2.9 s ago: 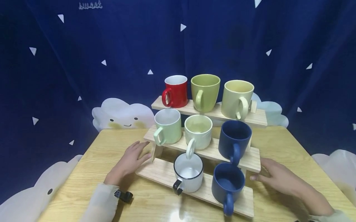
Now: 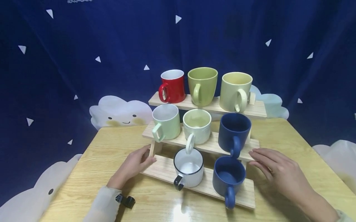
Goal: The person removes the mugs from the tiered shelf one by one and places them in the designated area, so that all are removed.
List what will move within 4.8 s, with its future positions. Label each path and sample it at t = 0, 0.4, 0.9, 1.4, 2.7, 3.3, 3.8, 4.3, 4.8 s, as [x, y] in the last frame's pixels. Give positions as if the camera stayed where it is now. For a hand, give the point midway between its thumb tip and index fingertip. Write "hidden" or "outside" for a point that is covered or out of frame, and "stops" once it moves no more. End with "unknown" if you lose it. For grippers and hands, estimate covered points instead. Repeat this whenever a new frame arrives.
three-tier wooden shelf: [201, 141] [200, 141] [198, 138] [194, 134] [182, 128] stops
pale yellow mug: [236, 92] [235, 90] [230, 87] [223, 84] [206, 80] stops
large olive green mug: [202, 86] [202, 86] [199, 84] [193, 83] [178, 80] stops
left hand: [157, 151] [157, 152] [155, 153] [154, 156] [145, 151] [148, 159] [148, 161] [150, 165] [152, 166]
right hand: [253, 159] [252, 155] [250, 149] [246, 141] [231, 130] stops

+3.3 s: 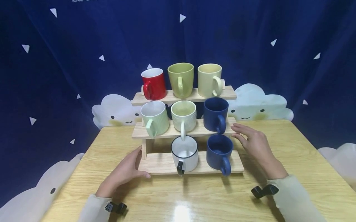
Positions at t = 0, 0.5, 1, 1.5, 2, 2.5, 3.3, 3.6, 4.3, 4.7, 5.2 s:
pale yellow mug: [210, 80] [210, 80] [210, 80] [210, 80] [210, 80] [210, 80] [210, 80] [211, 80] [215, 81] [221, 72] [234, 71]
left hand: [150, 159] [150, 162] [152, 165] stops
right hand: [233, 131] [234, 131] [234, 131] [235, 130] [235, 112] [225, 87] [217, 84] [220, 83] [230, 81] [235, 76] [248, 73]

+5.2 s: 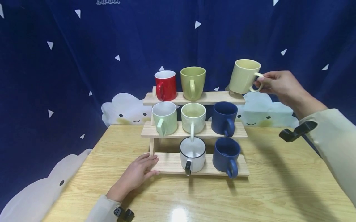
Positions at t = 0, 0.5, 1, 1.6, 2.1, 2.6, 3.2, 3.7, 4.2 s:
pale yellow mug: [244, 76] [260, 78] [270, 93] [289, 113] [293, 121] [297, 127] [295, 127] [295, 126] [295, 124]
right hand: [258, 79] [273, 83] [282, 97] [300, 119] [306, 128] [312, 135] [310, 135] unknown

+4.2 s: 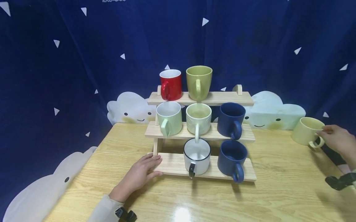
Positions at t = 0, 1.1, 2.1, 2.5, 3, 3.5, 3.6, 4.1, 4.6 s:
right hand: [324, 129] [274, 107] [231, 96] [216, 94] [205, 91] [199, 92] [199, 92] [209, 88] unknown

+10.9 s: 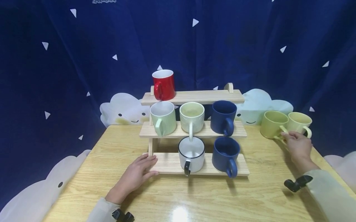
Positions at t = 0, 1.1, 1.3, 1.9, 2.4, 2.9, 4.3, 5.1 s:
right hand: [285, 133] [285, 134] [285, 132] [284, 126] [274, 125] [266, 120] [236, 97] [208, 97]

